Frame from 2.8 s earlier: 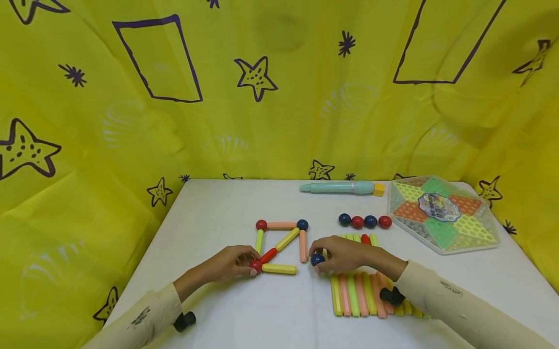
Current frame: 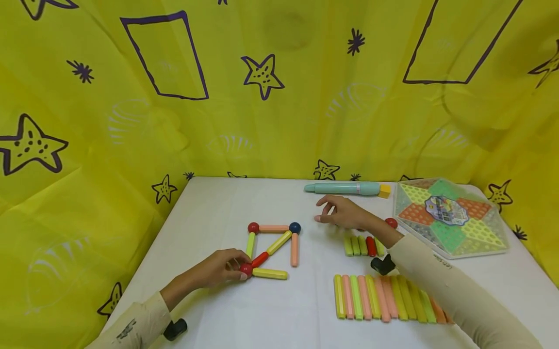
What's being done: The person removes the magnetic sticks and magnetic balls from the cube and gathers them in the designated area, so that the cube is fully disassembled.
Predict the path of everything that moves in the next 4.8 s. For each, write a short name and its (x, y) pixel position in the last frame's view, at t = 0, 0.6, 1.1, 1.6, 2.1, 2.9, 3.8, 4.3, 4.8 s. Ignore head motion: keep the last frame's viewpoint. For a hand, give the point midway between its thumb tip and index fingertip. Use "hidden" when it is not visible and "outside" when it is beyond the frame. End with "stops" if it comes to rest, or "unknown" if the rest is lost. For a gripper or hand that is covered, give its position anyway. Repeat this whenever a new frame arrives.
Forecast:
long pink magnetic stick: (294, 250) (293, 252) (307, 252) hidden hidden (330, 233) (418, 263) (461, 293) (455, 301)
right hand: (321, 213) (295, 234) (302, 235) (306, 236) (308, 236) (321, 225) (414, 251) (454, 281) (449, 286)

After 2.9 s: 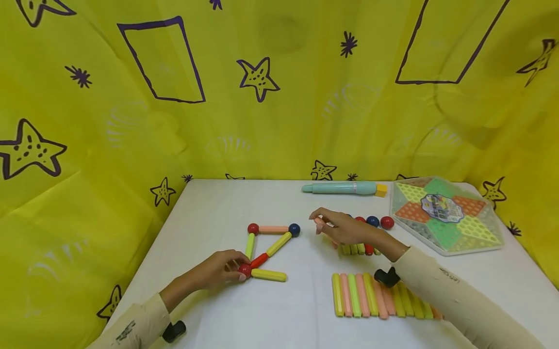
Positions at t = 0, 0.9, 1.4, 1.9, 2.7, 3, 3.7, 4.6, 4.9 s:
long pink magnetic stick: (326, 232) (413, 259) (456, 289) (450, 297) (446, 297) (446, 297) hidden hidden hidden
right hand: (318, 225) (409, 248) (449, 278) (445, 283) (443, 283) (440, 266) (311, 224) (295, 234) (295, 235)

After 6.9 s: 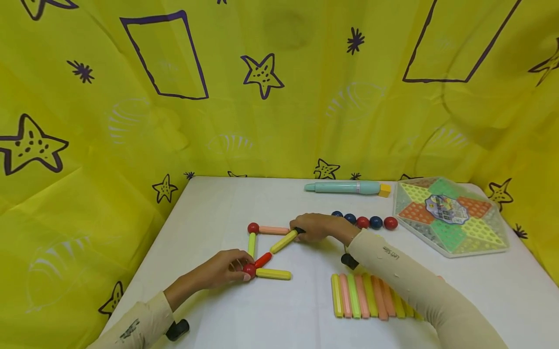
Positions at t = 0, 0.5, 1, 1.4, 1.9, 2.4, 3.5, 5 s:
blue magnetic ball: (300, 230) (301, 229) (301, 231) (303, 224) (315, 202) (323, 211) hidden (322, 215)
right hand: (299, 240) (297, 239) (296, 243) (299, 228) (314, 207) (323, 213) (308, 216) (289, 239)

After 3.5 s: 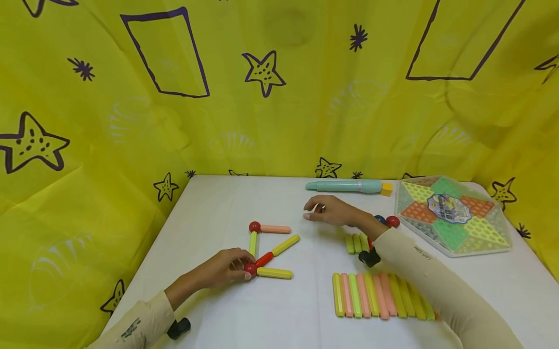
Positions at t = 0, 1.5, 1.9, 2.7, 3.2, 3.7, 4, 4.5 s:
long yellow magnetic stick: (286, 245) (295, 241) (347, 234) (467, 287) (460, 296) stops
right hand: (309, 215) (290, 238) (341, 229) (458, 274) (457, 283) (450, 262) (394, 236) (296, 225)

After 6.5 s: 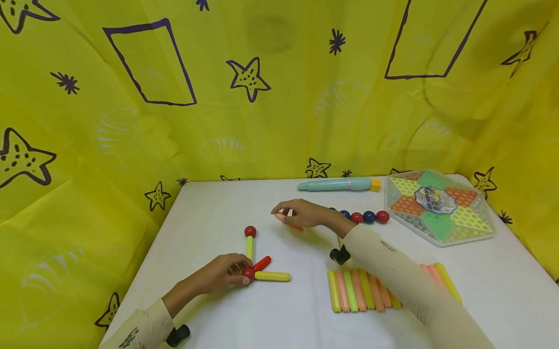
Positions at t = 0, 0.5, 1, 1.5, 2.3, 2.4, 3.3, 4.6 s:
long pink magnetic stick: (288, 222) (379, 237) (460, 273) (457, 281) (446, 277) stops
long yellow magnetic stick: (273, 276) (273, 276) (273, 276) (272, 267) (272, 266) (272, 265) (271, 265) (315, 258)
left hand: (255, 276) (255, 277) (256, 275) (255, 268) stops
right hand: (281, 218) (373, 224) (450, 261) (451, 268) unknown

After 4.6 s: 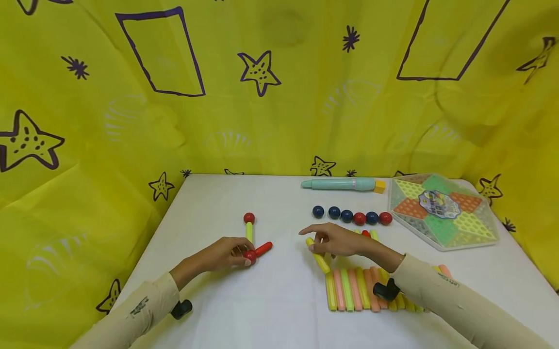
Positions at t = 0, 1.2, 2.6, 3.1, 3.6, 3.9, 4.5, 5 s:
long yellow magnetic stick: (318, 256) (322, 283) stops
short red magnetic stick: (263, 249) (266, 249) (266, 251) (268, 247) (308, 232) (361, 235) (386, 239) (383, 240)
right hand: (309, 245) (321, 273) (270, 256) (274, 252) (309, 234) (361, 237) (387, 244) (389, 234)

